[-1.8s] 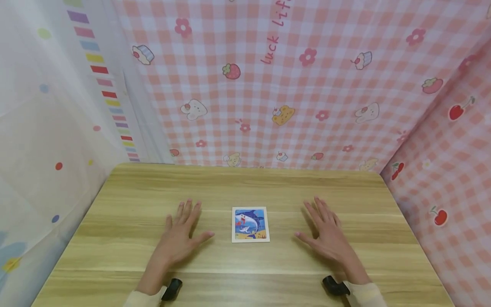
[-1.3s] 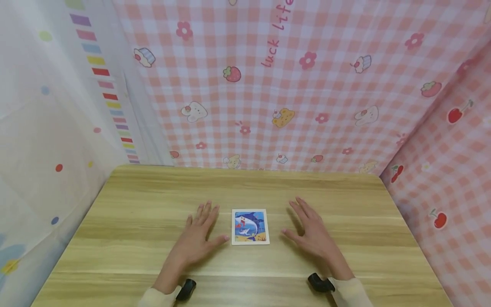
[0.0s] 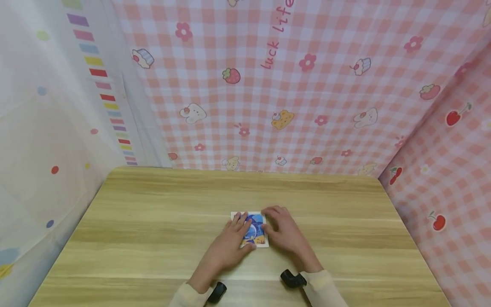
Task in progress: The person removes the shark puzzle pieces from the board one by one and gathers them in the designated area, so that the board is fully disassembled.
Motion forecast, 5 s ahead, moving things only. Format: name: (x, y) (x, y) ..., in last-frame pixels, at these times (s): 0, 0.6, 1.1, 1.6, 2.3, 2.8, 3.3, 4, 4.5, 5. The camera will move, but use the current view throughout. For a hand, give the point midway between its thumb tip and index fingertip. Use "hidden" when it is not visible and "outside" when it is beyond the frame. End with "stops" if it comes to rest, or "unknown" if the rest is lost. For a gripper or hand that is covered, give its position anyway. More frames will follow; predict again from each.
light blue corner puzzle piece: (258, 218) (258, 218) (258, 218) (258, 218) (258, 218) (259, 219) (258, 219) (259, 219) (278, 218) (300, 214)
right hand: (260, 215) (259, 218) (259, 219) (259, 219) (258, 219) (259, 219) (258, 218) (262, 217) (280, 214) (300, 210)

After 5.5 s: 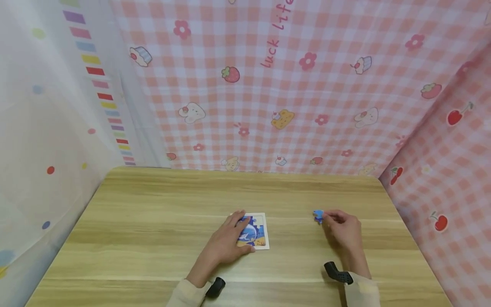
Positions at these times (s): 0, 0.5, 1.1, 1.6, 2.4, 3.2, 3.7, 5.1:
light blue corner puzzle piece: (318, 215) (324, 218) (326, 219) (325, 221) hidden (326, 222) stops
right hand: (319, 212) (325, 215) (327, 218) (327, 219) (311, 211) (275, 215) (259, 217) (251, 217)

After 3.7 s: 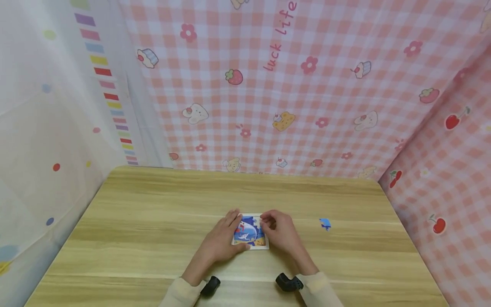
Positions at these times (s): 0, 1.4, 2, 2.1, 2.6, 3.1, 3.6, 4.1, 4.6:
dark blue shark-back puzzle piece: (249, 220) (249, 220) (249, 220) (249, 220) (249, 220) (250, 220) (261, 220) (278, 220) (295, 220)
right hand: (259, 218) (252, 218) (251, 218) (251, 218) (251, 217) (253, 215) (264, 215) (280, 215) (297, 214)

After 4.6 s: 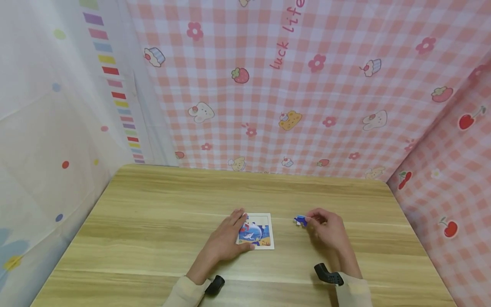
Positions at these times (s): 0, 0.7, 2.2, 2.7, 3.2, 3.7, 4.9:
dark blue shark-back puzzle piece: (301, 221) (317, 225) stops
right hand: (303, 215) (317, 218) (317, 217) (309, 211) (287, 212) (266, 217) (247, 218)

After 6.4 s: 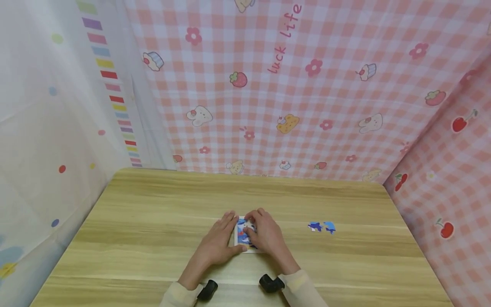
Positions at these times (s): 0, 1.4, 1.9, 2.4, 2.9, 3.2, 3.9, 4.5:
blue and white shark-nose puzzle piece: (242, 223) (255, 222) (272, 223) (291, 222) (298, 224) stops
right hand: (244, 221) (255, 217) (273, 218) (291, 216) (298, 217) (299, 218) (298, 218) (285, 218)

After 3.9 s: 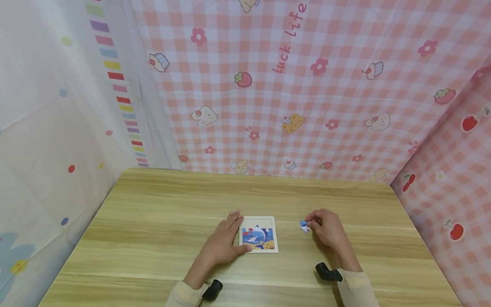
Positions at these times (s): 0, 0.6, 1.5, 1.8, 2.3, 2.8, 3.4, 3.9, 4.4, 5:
blue shark-body puzzle piece: (268, 234) (268, 234) (268, 234) (268, 235) (268, 234) (268, 234) (273, 230) (297, 229) (319, 230) (339, 241)
right hand: (303, 218) (290, 219) (269, 229) (269, 230) (269, 230) (269, 231) (276, 226) (298, 224) (319, 228) (337, 234)

